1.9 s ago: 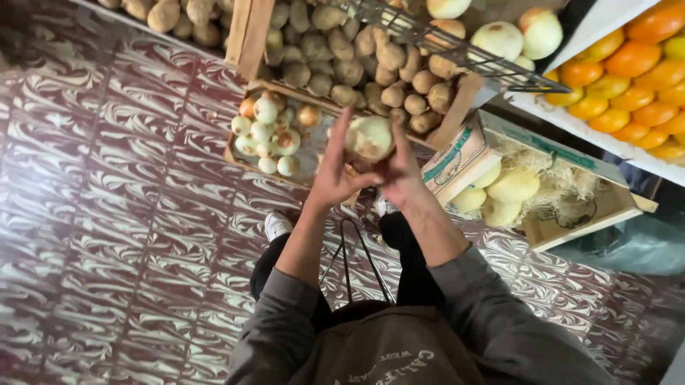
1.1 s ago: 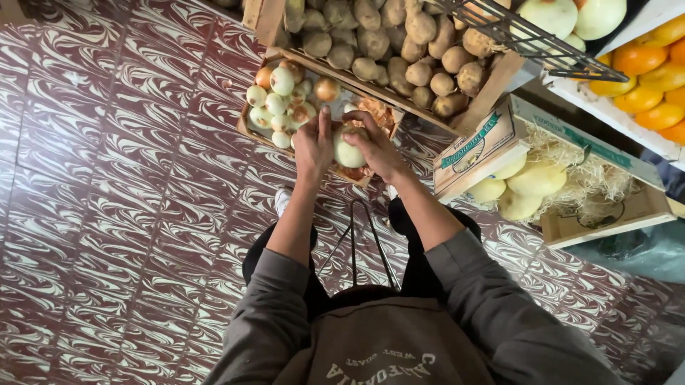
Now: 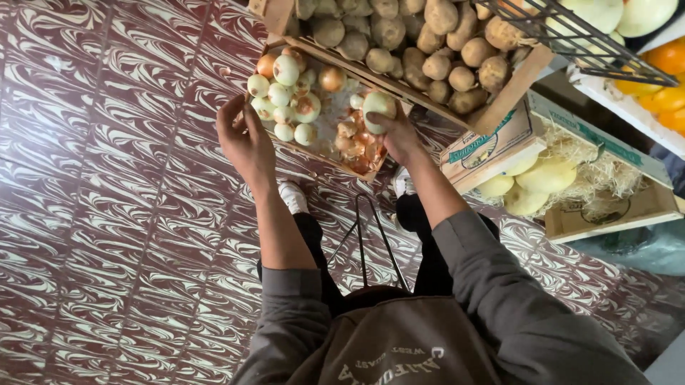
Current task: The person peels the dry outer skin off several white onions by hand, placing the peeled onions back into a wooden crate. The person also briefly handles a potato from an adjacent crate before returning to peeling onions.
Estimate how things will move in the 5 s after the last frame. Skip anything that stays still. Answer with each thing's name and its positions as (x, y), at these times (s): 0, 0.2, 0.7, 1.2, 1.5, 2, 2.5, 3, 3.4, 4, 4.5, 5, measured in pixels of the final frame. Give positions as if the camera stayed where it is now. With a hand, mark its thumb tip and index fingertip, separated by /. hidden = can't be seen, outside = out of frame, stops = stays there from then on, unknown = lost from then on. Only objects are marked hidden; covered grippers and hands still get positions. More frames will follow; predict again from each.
white onion: (379, 110) (331, 101) (315, 72) stops
round yellowish-white onion: hidden hidden hidden outside outside (367, 122) (351, 135) (356, 150) (362, 163) (351, 149) (360, 152) (354, 136)
left hand: (249, 105)/(244, 94) (268, 108)/(263, 100) (270, 109)/(266, 102) (318, 108)/(319, 98) (341, 110)/(343, 103) (376, 138)/(350, 87) (325, 115)/(337, 96) (352, 128)/(341, 126) (356, 132)/(360, 140) (330, 118)/(333, 132) (359, 149)/(358, 123) (363, 163)/(350, 111)
right hand: (360, 113)/(380, 100) (316, 110)/(338, 87) (306, 106)/(312, 75) outside outside (400, 99)/(389, 118) (338, 158)/(345, 108) (354, 126)/(355, 134) (360, 124)/(348, 136) (336, 161)/(339, 124) (376, 101)/(376, 113) (347, 137)/(351, 106)

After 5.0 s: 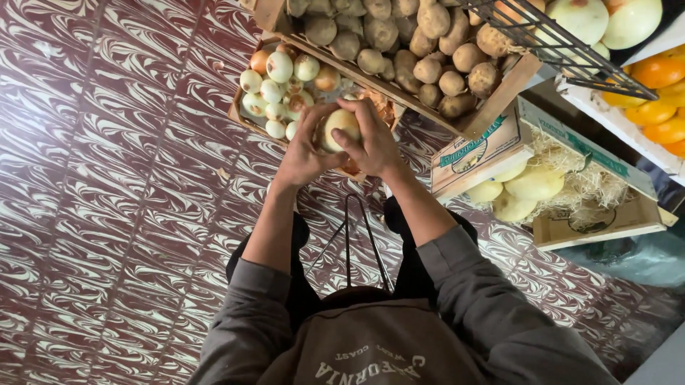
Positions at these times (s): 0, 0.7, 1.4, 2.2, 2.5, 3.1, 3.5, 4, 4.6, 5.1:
round yellowish-white onion: (339, 132) (334, 140) (333, 137) (358, 130) (330, 104) stops
large pale yellow onion: hidden hidden hidden hidden hidden hidden hidden (409, 145) (337, 149) (350, 155)
left hand: (348, 159)/(338, 106) (333, 128)/(337, 116) (301, 115)/(324, 112) (355, 170)/(356, 168) (333, 188)/(324, 187) (330, 185)/(325, 187) (348, 160)/(344, 144) (381, 171)/(366, 102) (323, 132)/(347, 148) (366, 161)/(354, 135)
right hand: (333, 132)/(338, 101) (343, 126)/(331, 113) (350, 119)/(344, 120) (341, 132)/(362, 111) (317, 113)/(339, 89) (309, 131)/(301, 112) unknown

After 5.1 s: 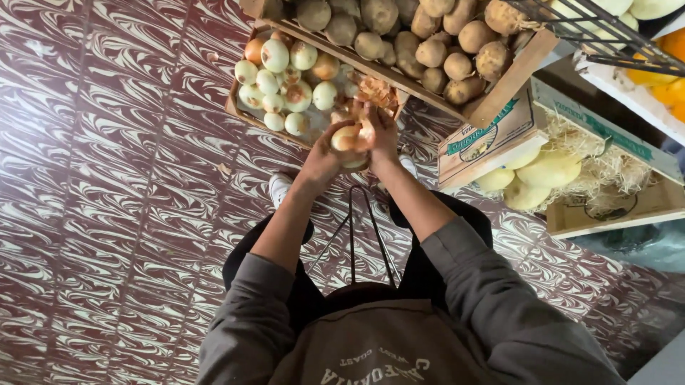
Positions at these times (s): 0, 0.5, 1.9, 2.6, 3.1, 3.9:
large pale yellow onion: (350, 143) (339, 137) (341, 135) (338, 132) (342, 137) (334, 121)
left hand: (367, 150)/(353, 122) (320, 122)/(339, 140) (337, 115)/(334, 110) (324, 129)/(333, 109) (341, 121)/(340, 114) (332, 115)/(327, 104)
right hand: (363, 96)/(358, 116) (323, 151)/(326, 117) (342, 130)/(342, 110) (359, 121)/(354, 111) (348, 117)/(340, 106) (330, 139)/(342, 99)

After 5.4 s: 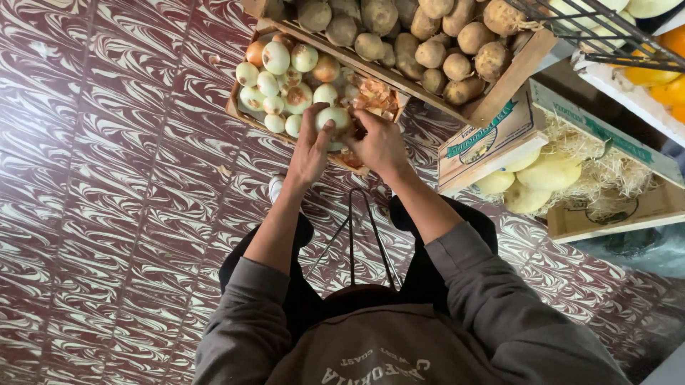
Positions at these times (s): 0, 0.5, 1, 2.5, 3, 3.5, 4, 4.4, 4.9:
large pale yellow onion: (333, 125) (333, 127) (323, 124) (324, 125) (327, 127) (331, 145) (338, 138) (336, 130) (327, 126)
left hand: (333, 118)/(330, 101) (335, 121)/(331, 104) (318, 112)/(317, 102) (310, 117)/(314, 100) (317, 115)/(319, 105) (323, 113)/(346, 141) (319, 111)/(350, 124) (321, 110)/(336, 102) (306, 103)/(331, 107)
right hand: (341, 127)/(344, 115) (340, 130)/(348, 124) (331, 132)/(333, 124) (342, 118)/(337, 102) (344, 117)/(343, 110) (339, 141)/(336, 120) (347, 112)/(345, 103) (331, 138)/(336, 105) (343, 122)/(335, 96)

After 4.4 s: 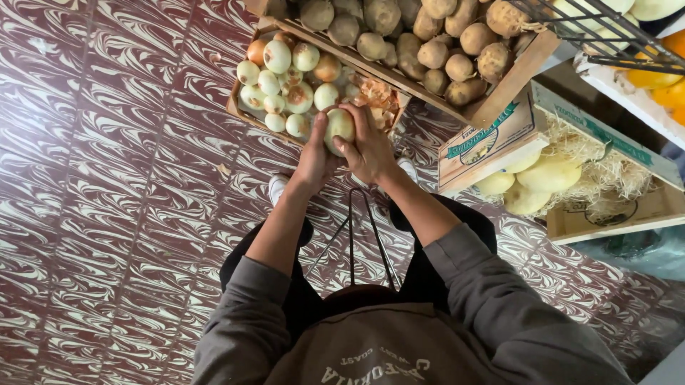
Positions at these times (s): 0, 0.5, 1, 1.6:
left hand: (323, 111)/(338, 103) (308, 104)/(333, 108) (314, 109)/(344, 120) (312, 109)/(328, 112)
right hand: (332, 139)/(338, 105) (345, 123)/(337, 97) (349, 113)/(342, 101) (333, 140)/(333, 114)

